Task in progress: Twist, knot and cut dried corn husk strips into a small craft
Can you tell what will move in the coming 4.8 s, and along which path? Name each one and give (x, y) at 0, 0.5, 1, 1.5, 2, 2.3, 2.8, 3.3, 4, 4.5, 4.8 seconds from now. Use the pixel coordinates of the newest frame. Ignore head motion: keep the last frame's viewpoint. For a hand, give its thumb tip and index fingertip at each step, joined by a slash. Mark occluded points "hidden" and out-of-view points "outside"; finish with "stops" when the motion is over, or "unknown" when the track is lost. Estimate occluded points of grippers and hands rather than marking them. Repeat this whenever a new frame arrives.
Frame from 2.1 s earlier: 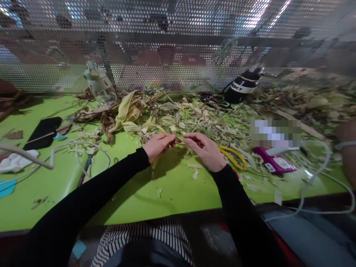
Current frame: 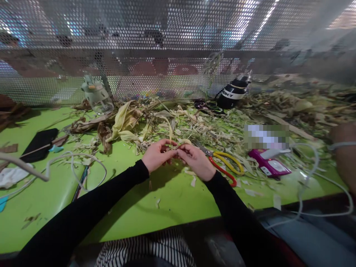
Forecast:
left hand: (179, 150)/(176, 146) (174, 150)/(173, 148) (177, 161)/(176, 163) (183, 156)/(183, 158) (179, 159)/(184, 160) (171, 144)/(175, 143) (174, 148)/(175, 144) (175, 148)/(176, 145) (175, 147)/(175, 151) (180, 152)/(177, 150) (176, 146)/(173, 144)
right hand: (176, 150)/(177, 154) (176, 150)/(177, 151) (178, 148)/(179, 150) (184, 143)/(186, 131) (180, 145)/(179, 148) (177, 149)/(179, 154) (170, 160)/(173, 165) (182, 145)/(179, 141) (179, 149)/(182, 156) (183, 146)/(184, 148) (173, 155)/(176, 161)

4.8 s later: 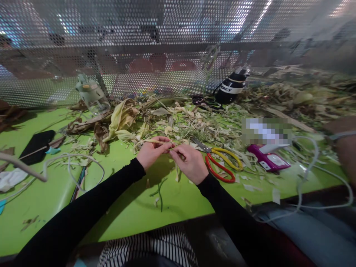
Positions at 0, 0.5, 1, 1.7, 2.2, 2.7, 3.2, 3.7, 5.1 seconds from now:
knotted pale corn husk strips: (171, 147) (169, 147) (171, 148) (178, 153) (177, 153) (180, 156) (176, 151) (165, 147) (159, 135)
thin green husk scrap: (160, 197) (160, 197) (160, 197) (160, 197) (160, 197) (160, 197) (160, 197) (160, 197) (154, 219)
left hand: (174, 143)/(170, 141) (173, 144)/(171, 142) (174, 149)/(171, 147) (179, 159)/(178, 158) (180, 152)/(179, 157) (184, 161)/(182, 165) (176, 149)/(177, 152) (167, 139)/(168, 141) (159, 134)/(158, 133)
right hand: (171, 152)/(174, 158) (179, 145)/(178, 152) (174, 148)/(175, 153) (177, 145)/(178, 149) (176, 145)/(175, 144) (174, 149)/(176, 153) (180, 139)/(177, 142) (174, 148)/(172, 145) (157, 212)/(159, 212)

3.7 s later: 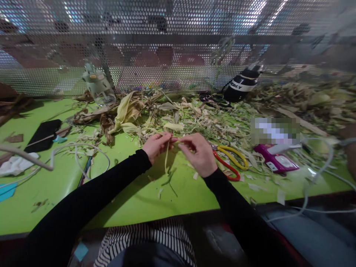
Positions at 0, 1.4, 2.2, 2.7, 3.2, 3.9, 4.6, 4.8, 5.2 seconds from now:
knotted pale corn husk strips: (170, 142) (165, 129) (174, 133) (167, 145) (160, 132) (161, 136) stops
thin green husk scrap: (171, 185) (161, 212) hidden hidden hidden hidden hidden hidden hidden
left hand: (173, 134)/(173, 136) (164, 129)/(164, 128) (173, 133)/(172, 133) (169, 155)/(167, 154) (165, 137)/(160, 141) (163, 135)/(162, 140) (166, 136)/(160, 142) (166, 137)/(161, 141) (166, 141)/(161, 144)
right hand: (180, 143)/(178, 140) (160, 205)/(162, 204) (176, 136)/(174, 141) (165, 146)/(169, 147) (160, 128)/(162, 132) (170, 132)/(163, 133) (166, 130)/(165, 131) (168, 128)/(172, 127) (164, 131)/(164, 127)

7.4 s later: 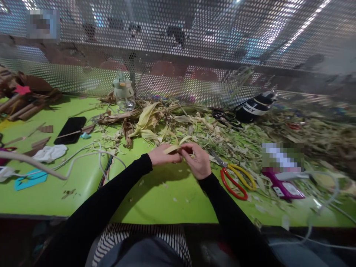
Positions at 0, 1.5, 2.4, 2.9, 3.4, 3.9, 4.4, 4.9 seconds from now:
left hand: (183, 159)/(180, 160) (182, 156)/(184, 159) (179, 154)/(180, 156) (180, 157)/(181, 154) (183, 160)/(181, 158) (184, 159)/(183, 157) (183, 145)/(180, 141) (180, 142)/(180, 138)
right hand: (182, 149)/(178, 147) (188, 145)/(184, 145) (183, 153)/(180, 152) (182, 155)/(180, 156) (183, 155)/(179, 156) (185, 152)/(182, 153) (180, 148)/(178, 153) (179, 151)/(178, 154)

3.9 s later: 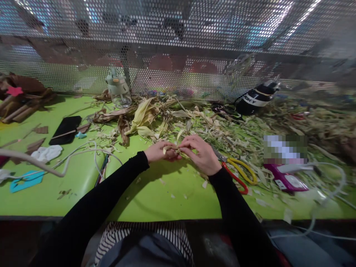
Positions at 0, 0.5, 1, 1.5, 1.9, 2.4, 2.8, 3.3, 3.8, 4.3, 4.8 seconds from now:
knotted pale corn husk strips: (176, 148) (172, 142) (174, 142) (178, 142) (181, 147) (186, 150) (183, 147) (178, 148) (179, 145) (174, 146) (179, 142)
left hand: (181, 154)/(181, 152) (180, 140)/(177, 136) (176, 138)/(177, 133) (182, 145)/(177, 143) (186, 156)/(182, 154) (188, 157)/(185, 158) (186, 151)/(183, 151) (181, 144)/(178, 145) (179, 146)/(181, 141) (183, 151)/(182, 147) (175, 136)/(180, 136)
right hand: (181, 147)/(179, 149) (176, 143)/(175, 149) (176, 147)/(175, 150) (184, 139)/(185, 149) (184, 142)/(182, 139) (188, 140)/(188, 143) (188, 139)/(187, 139) (181, 146)/(183, 153) (183, 144)/(183, 140) (173, 152)/(171, 153) (183, 143)/(182, 145)

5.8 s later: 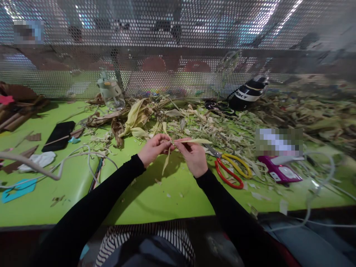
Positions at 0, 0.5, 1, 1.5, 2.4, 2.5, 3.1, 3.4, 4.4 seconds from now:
left hand: (173, 141)/(169, 141) (174, 150)/(173, 146) (175, 151)/(173, 148) (175, 147)/(172, 147) (173, 148)/(168, 148) (173, 146)/(170, 146) (171, 147)/(172, 145) (171, 142)/(167, 142) (176, 147)/(170, 144)

